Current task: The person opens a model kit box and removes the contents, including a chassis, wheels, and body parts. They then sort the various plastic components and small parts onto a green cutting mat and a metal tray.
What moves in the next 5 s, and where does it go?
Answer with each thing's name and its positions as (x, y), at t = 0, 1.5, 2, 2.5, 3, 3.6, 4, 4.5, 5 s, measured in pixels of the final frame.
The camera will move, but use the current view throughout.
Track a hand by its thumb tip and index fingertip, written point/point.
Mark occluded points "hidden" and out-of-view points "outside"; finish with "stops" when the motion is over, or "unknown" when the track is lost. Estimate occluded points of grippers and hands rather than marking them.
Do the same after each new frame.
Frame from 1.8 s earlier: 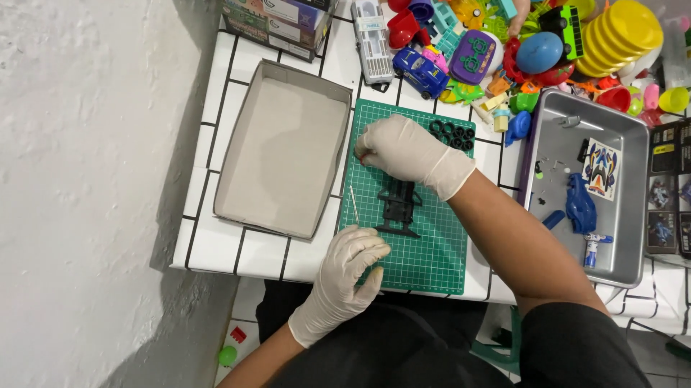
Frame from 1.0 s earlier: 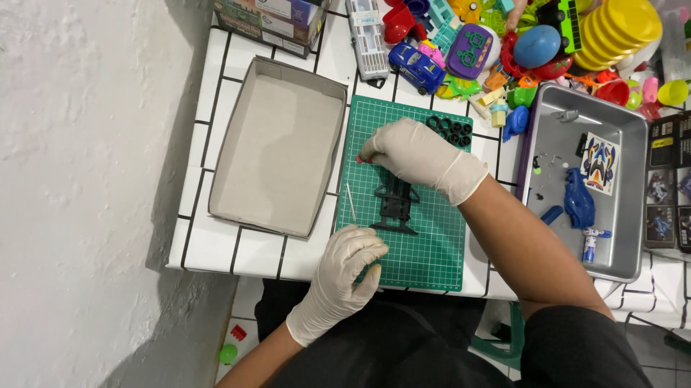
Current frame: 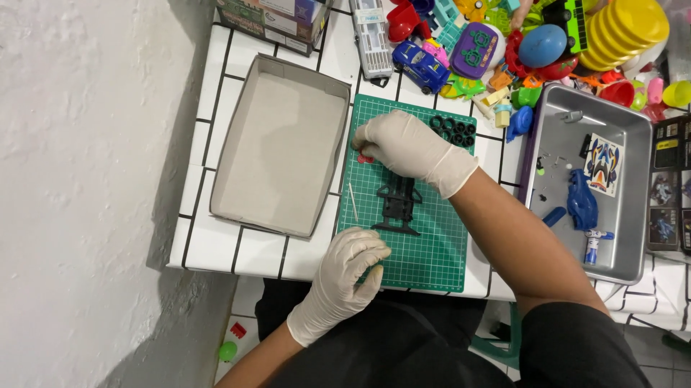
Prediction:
slim black plastic clip: hidden hidden (559, 129) (559, 129) (530, 121) (490, 111) (458, 102) (409, 121) (411, 114)
small blue plastic spoiler: hidden (539, 199) (539, 199) (539, 199) (539, 199) (544, 198) (547, 181) (439, 193) (447, 190)
left hand: (380, 264)/(387, 250) (392, 259)/(401, 249) (486, 257)/(500, 247) (539, 152)/(538, 144) (529, 128)/(529, 125) (562, 128)/(550, 128) (446, 110)/(450, 111) (403, 135)/(403, 135) (403, 126)/(404, 127)
right hand: (367, 151)/(358, 148) (568, 164)/(565, 162) (578, 191)/(569, 179) (550, 173)/(546, 161) (528, 214)/(530, 183) (542, 210)/(542, 180) (547, 193)/(551, 162) (440, 206)/(435, 176) (446, 204)/(447, 174)

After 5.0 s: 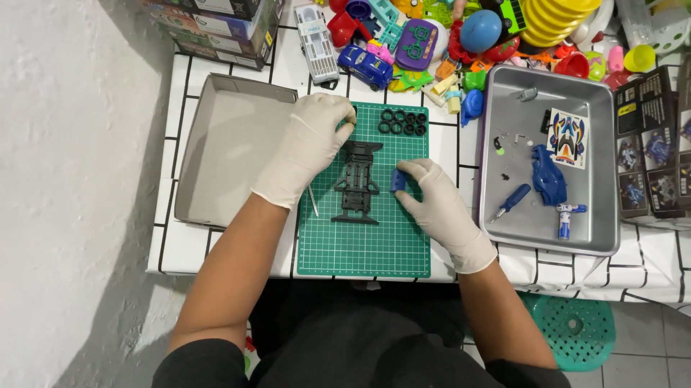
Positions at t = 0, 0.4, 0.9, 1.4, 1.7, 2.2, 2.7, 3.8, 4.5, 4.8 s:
small blue plastic spoiler: (398, 180) (415, 184) (473, 187) hidden hidden hidden hidden (532, 166) (483, 136) (460, 122)
blue car body shell: (547, 176) (547, 176) (547, 176) (547, 176) (547, 170) (554, 159) (401, 175) (395, 187) stops
black plastic gear cover: (545, 121) (545, 121) (545, 121) (545, 121) (545, 121) (545, 121) (545, 121) (545, 121) (538, 113) (428, 124)
left hand: (352, 124)/(352, 125) (341, 123)/(340, 128) (348, 114)/(347, 113) (422, 156)/(423, 145) (385, 184)/(383, 169) (361, 229)/(359, 181) (357, 227)/(356, 184) (372, 227)/(363, 188) (349, 230)/(347, 212) (350, 234)/(347, 213)
right hand: (399, 194)/(397, 165) (412, 199)/(415, 168) (465, 206)/(484, 167) (561, 180)/(580, 172) (540, 179)/(556, 186) (543, 176)/(565, 182) (390, 197)/(422, 184) (514, 162)/(523, 139) (546, 122)/(542, 117) (439, 132)/(433, 121)

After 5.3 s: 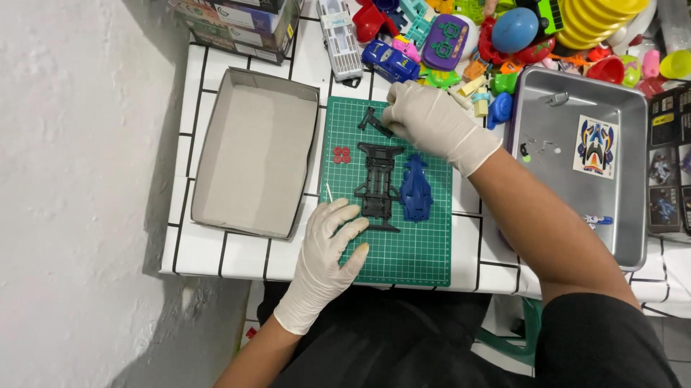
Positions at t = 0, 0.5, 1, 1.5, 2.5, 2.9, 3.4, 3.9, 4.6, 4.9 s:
small blue plastic spoiler: (456, 124) (424, 122) (449, 184) (435, 181) stops
small curved black plastic piece: (524, 149) (524, 149) (524, 149) (524, 149) (533, 179) (521, 183) (433, 145) (380, 116) stops
right hand: (394, 127)/(396, 127) (436, 136)/(409, 114) (448, 199)/(446, 166) (444, 195)/(441, 166) (543, 185)/(543, 181) (530, 191)/(532, 187) (440, 154)/(434, 143) (403, 117)/(397, 111) (552, 153)/(547, 148) (550, 152)/(543, 152)

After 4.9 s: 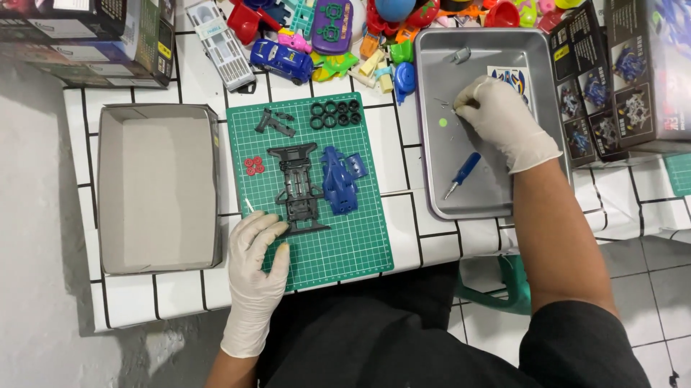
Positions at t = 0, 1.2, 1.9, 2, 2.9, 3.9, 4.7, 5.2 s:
L-shaped metal contact: (456, 108) (324, 238) stops
thin metal contact strip: (442, 102) (442, 102) (444, 100) (444, 100) (313, 244) stops
right hand: (463, 110)/(458, 111) (383, 206)/(377, 192) (454, 102)/(447, 100) (453, 101)/(448, 100) (336, 241)/(327, 235) (466, 123)/(469, 127) (466, 144)/(462, 135) (458, 141)/(455, 136)

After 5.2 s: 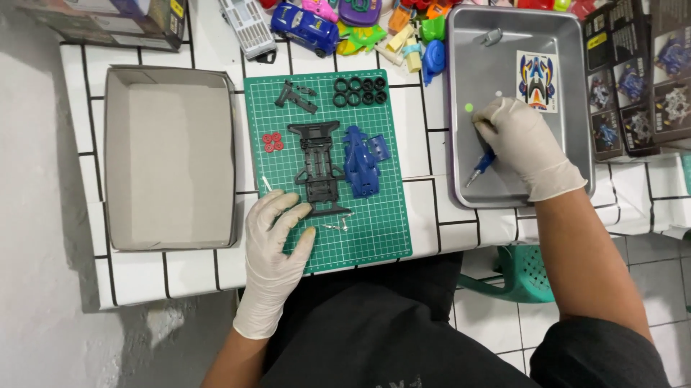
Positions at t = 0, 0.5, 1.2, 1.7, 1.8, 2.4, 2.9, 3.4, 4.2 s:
left hand: (314, 223)/(308, 206) (302, 223)/(295, 204) (278, 224)/(259, 195) (277, 220)/(252, 188) (278, 219)/(251, 187) (280, 218)/(256, 187) (285, 217)/(267, 187) (291, 216)/(269, 186) (290, 216)/(278, 191)
right hand: (481, 127)/(479, 121) (427, 143)/(421, 140) (296, 178)/(295, 177) (276, 174)/(285, 175) (278, 176)/(280, 174) (402, 128)/(396, 119) (501, 167)/(486, 148) (482, 159)/(481, 156) (504, 96)/(498, 92)

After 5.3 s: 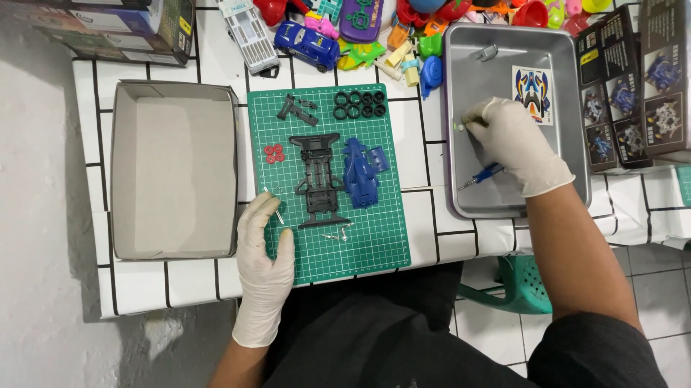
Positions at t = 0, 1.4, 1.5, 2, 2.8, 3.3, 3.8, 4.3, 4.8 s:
small light green gear: (460, 127) hidden hidden (434, 166) (352, 234) stops
left hand: (286, 226)/(276, 202) (285, 228)/(277, 205) (284, 227)/(277, 206) (281, 225)/(273, 202) (284, 228)/(277, 205) (276, 229)/(265, 203) (274, 229)/(257, 199) (282, 227)/(268, 199) (306, 251)/(255, 203)
right hand: (469, 125)/(465, 118) (454, 132)/(454, 124) (456, 125)/(454, 119) (435, 176)/(424, 164) (366, 233)/(358, 221) (349, 217)/(340, 215) (276, 195)/(275, 192) (430, 203)/(439, 212) (535, 168)/(525, 164)

